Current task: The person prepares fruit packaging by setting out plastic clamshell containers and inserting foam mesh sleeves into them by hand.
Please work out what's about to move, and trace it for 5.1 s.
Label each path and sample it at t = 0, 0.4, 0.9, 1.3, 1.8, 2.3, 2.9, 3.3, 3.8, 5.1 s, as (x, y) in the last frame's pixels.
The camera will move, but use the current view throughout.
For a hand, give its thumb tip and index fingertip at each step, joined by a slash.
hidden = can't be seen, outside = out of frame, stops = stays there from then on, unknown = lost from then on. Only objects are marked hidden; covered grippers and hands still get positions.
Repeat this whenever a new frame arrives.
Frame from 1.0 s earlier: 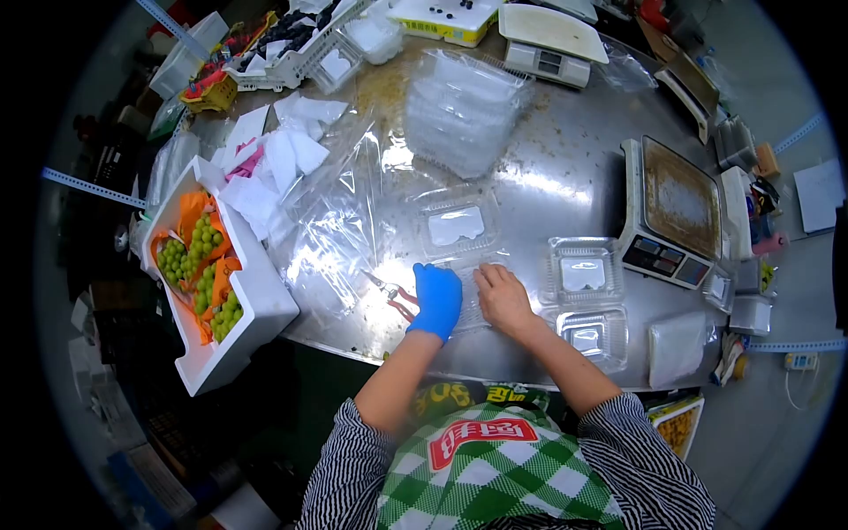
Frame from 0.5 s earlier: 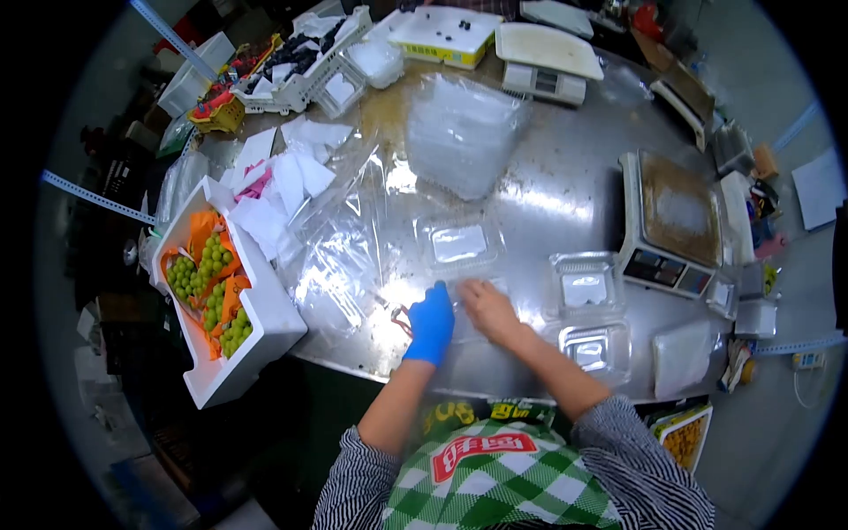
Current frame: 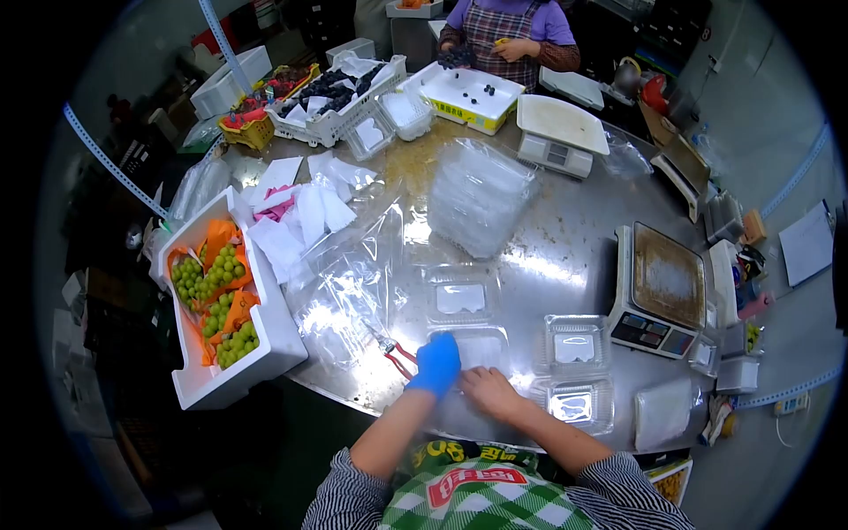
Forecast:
clear plastic clamshell with white foam liner: (465, 326) (562, 334) (491, 156) (482, 189) (487, 175) (515, 179) (480, 188) (478, 184) (486, 176) (486, 176)
left hand: (453, 353)/(448, 347) (421, 295)/(432, 286) (432, 369)/(439, 368) (397, 374)/(405, 374) (421, 391)/(427, 390) (472, 402)/(475, 401) (426, 391)/(431, 391) (415, 382)/(419, 382) (444, 400)/(447, 403) (527, 423)/(522, 381)
right hand: (472, 395)/(466, 386) (570, 376)/(562, 360) (469, 158)/(481, 173) (420, 202)/(444, 209) (445, 189)/(462, 192) (515, 210)/(521, 185) (454, 209)/(463, 193) (460, 199)/(464, 181) (580, 263)/(585, 248) (542, 427)/(538, 421)

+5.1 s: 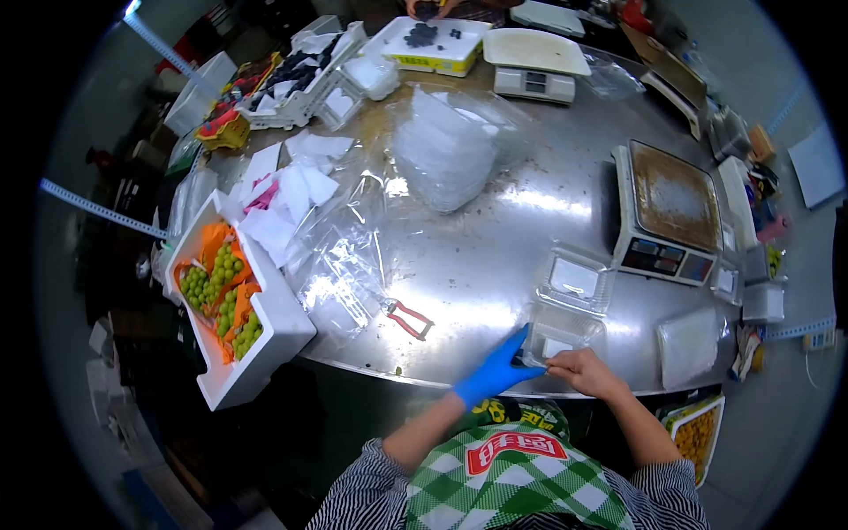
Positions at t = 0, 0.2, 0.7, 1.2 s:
stack of empty clear plastic clamshells: (567, 311) (571, 309) (582, 300) (587, 299)
right hand: (552, 372)/(548, 366) (553, 370)/(549, 365) (569, 370)/(568, 364) (571, 366)/(568, 361)

